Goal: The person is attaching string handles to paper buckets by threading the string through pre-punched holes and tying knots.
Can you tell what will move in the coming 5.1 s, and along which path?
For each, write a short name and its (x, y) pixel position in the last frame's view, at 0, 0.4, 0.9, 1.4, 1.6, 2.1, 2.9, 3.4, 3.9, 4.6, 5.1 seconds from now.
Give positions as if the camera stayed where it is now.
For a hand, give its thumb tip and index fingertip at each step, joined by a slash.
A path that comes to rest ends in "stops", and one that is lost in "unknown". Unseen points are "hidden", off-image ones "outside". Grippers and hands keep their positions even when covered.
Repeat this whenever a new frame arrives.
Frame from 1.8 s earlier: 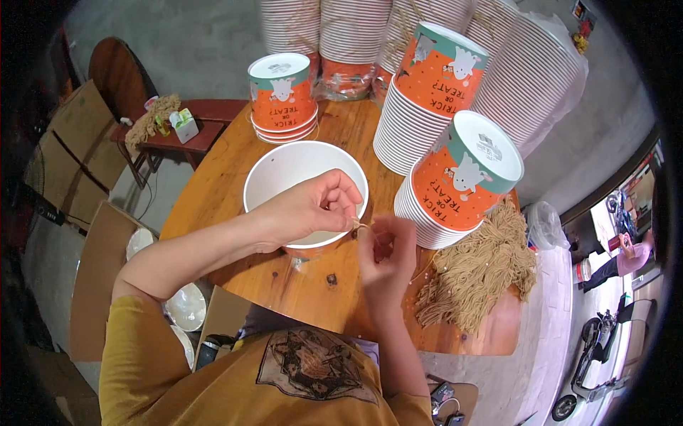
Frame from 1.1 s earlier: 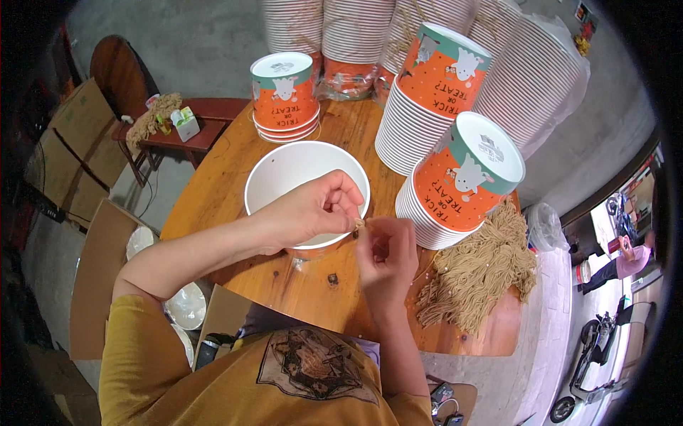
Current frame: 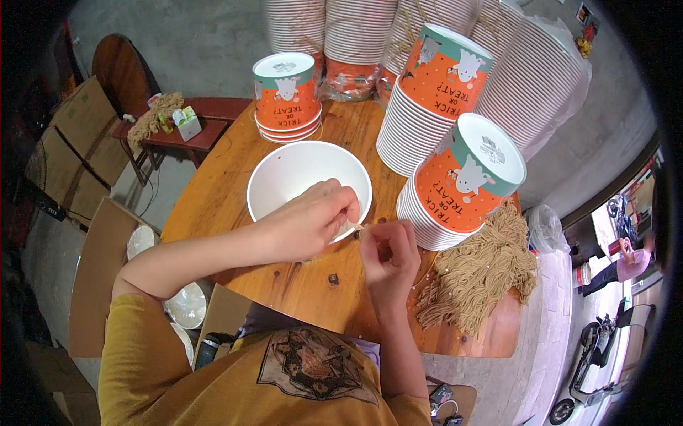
orange Halloween paper bucket: (309, 194) (310, 194) (310, 195) (310, 194) (312, 194) (316, 191) (317, 189) (319, 189) (325, 190) stops
left hand: (344, 220)/(349, 214) (341, 221)/(344, 218) (347, 220)/(346, 217) (352, 217)/(349, 209) (351, 221)/(351, 212) (346, 220)/(355, 207) (345, 234)/(356, 220) (347, 226)/(344, 221) (346, 237)/(346, 227) (351, 233)/(344, 227) (351, 231)/(346, 226)
right hand: (364, 236)/(371, 232) (366, 237)/(372, 235) (370, 235)/(371, 226) (355, 238)/(362, 224) (358, 238)/(365, 228) (353, 245)/(364, 237) (359, 234)/(363, 233) (353, 241)/(365, 233) (356, 236)/(359, 227) (372, 247)/(373, 234) (374, 241)/(377, 226)

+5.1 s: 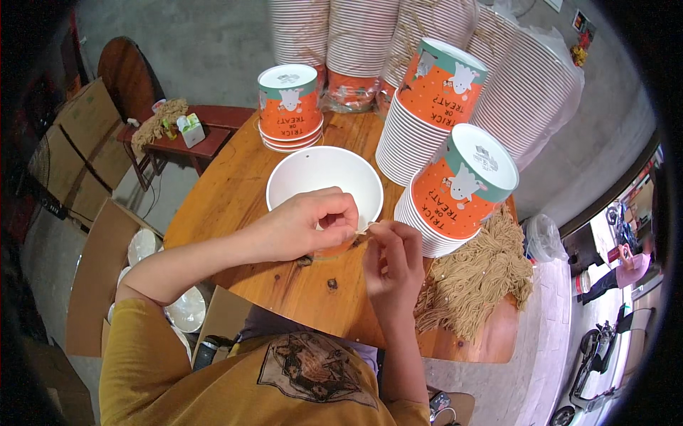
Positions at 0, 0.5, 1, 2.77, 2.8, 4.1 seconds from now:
orange Halloween paper bucket: (324, 198) (325, 198) (325, 199) (326, 198) (326, 199) (345, 210)
tan twine string: (361, 231) (360, 234) (360, 229) (356, 235) (356, 236) (333, 217)
left hand: (349, 235)/(344, 230) (349, 235)/(344, 230) (347, 227)/(343, 226) (350, 229)/(341, 226) (350, 230)/(341, 225) (316, 229)/(309, 227)
right hand: (371, 246)/(374, 231) (361, 245)/(367, 240) (369, 241)/(371, 233) (359, 243)/(366, 236) (359, 244)/(365, 238) (348, 213)/(355, 215)

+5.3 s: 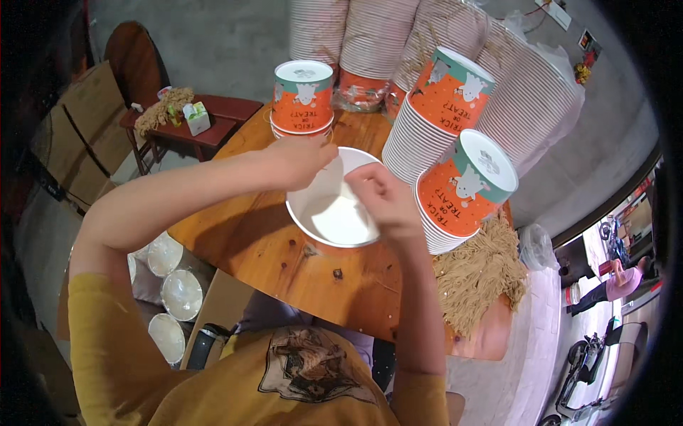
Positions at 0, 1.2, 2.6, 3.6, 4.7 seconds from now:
orange Halloween paper bucket: (337, 198) (333, 189) stops
tan twine string: (341, 179) (388, 193) (387, 190) (379, 178) (378, 179)
left hand: (306, 170)/(314, 162) (335, 275)/(336, 280) (336, 233)/(340, 221) (365, 212)/(361, 210) (362, 221)/(360, 220)
right hand: (356, 182)/(353, 185) (415, 230)/(414, 218) (357, 239)/(366, 239) (368, 223)/(374, 214) (370, 210)/(368, 210)

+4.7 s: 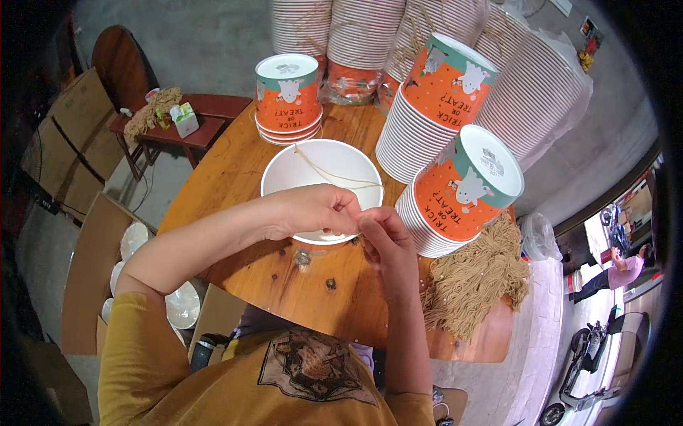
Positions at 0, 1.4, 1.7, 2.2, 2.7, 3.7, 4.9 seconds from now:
tan twine string: (374, 185) (374, 192) (373, 200) (360, 217) (362, 209) (364, 217) (359, 219)
left hand: (356, 231)/(355, 230) (367, 223)/(366, 226) (365, 219)/(366, 220) (357, 217)/(364, 211) (353, 227)/(370, 211) (348, 224)/(367, 210) (357, 226)/(355, 218)
right hand: (365, 220)/(362, 219) (377, 229)/(384, 227) (354, 237)/(364, 234) (366, 238)/(369, 226) (361, 231)/(368, 228) (365, 234)/(370, 232) (363, 236)/(367, 235)

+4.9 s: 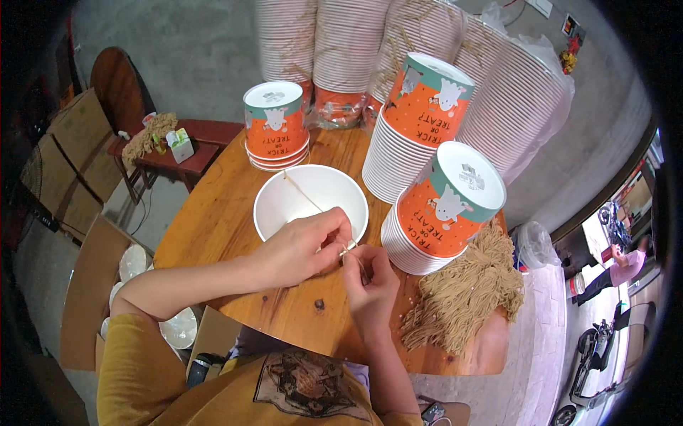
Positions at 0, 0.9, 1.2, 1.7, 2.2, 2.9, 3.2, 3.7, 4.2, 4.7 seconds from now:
tan twine string: (344, 241) (350, 239) (352, 238) (355, 235) (356, 235) (358, 233) (358, 231) (357, 232) stops
left hand: (340, 247)/(339, 240) (344, 243)/(347, 233) (341, 245)/(346, 237) (333, 243)/(332, 241) (338, 245)/(331, 243) (338, 248)/(331, 245) (335, 242)/(328, 239) (334, 243)/(328, 240) (330, 239)/(325, 235) (330, 239)/(323, 234)
right hand: (348, 257)/(353, 256) (353, 252)/(358, 249) (353, 254)/(358, 252) (352, 258)/(360, 256) (359, 256)/(364, 257) (350, 259)/(357, 254) (352, 262)/(365, 255) (356, 268)/(365, 260) (358, 269)/(367, 260) (353, 272)/(359, 265)

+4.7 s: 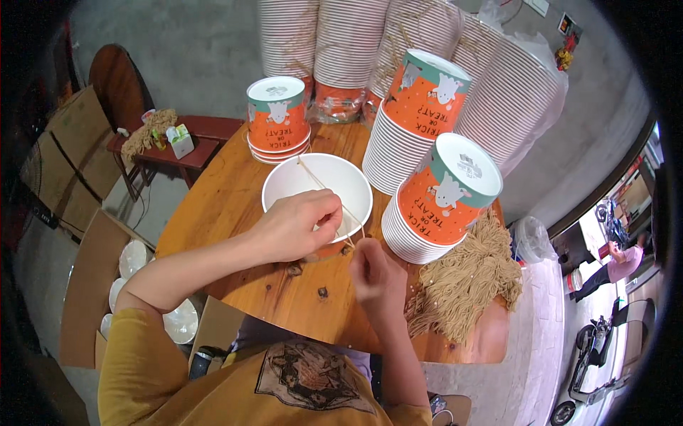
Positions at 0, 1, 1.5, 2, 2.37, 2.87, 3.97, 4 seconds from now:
orange Halloween paper bucket: (317, 203) (343, 222) (348, 220) (352, 220) (355, 222) (322, 211) (281, 107) (281, 107)
tan twine string: (356, 222) (319, 227) (332, 228) (331, 223) (337, 224) (338, 234) (279, 153) (279, 153)
left hand: (334, 226)/(327, 221) (297, 242)/(299, 239) (317, 230)/(308, 223) (309, 234)/(302, 231) (301, 243)/(303, 235) (272, 222)/(280, 217) (234, 213)/(242, 205) (240, 216)/(249, 209)
right hand: (356, 259)/(361, 252) (326, 226)/(330, 222) (329, 220)/(334, 219) (348, 211)/(354, 213) (350, 214)/(356, 216) (348, 260)/(351, 242) (310, 145)/(327, 135) (319, 146)/(337, 131)

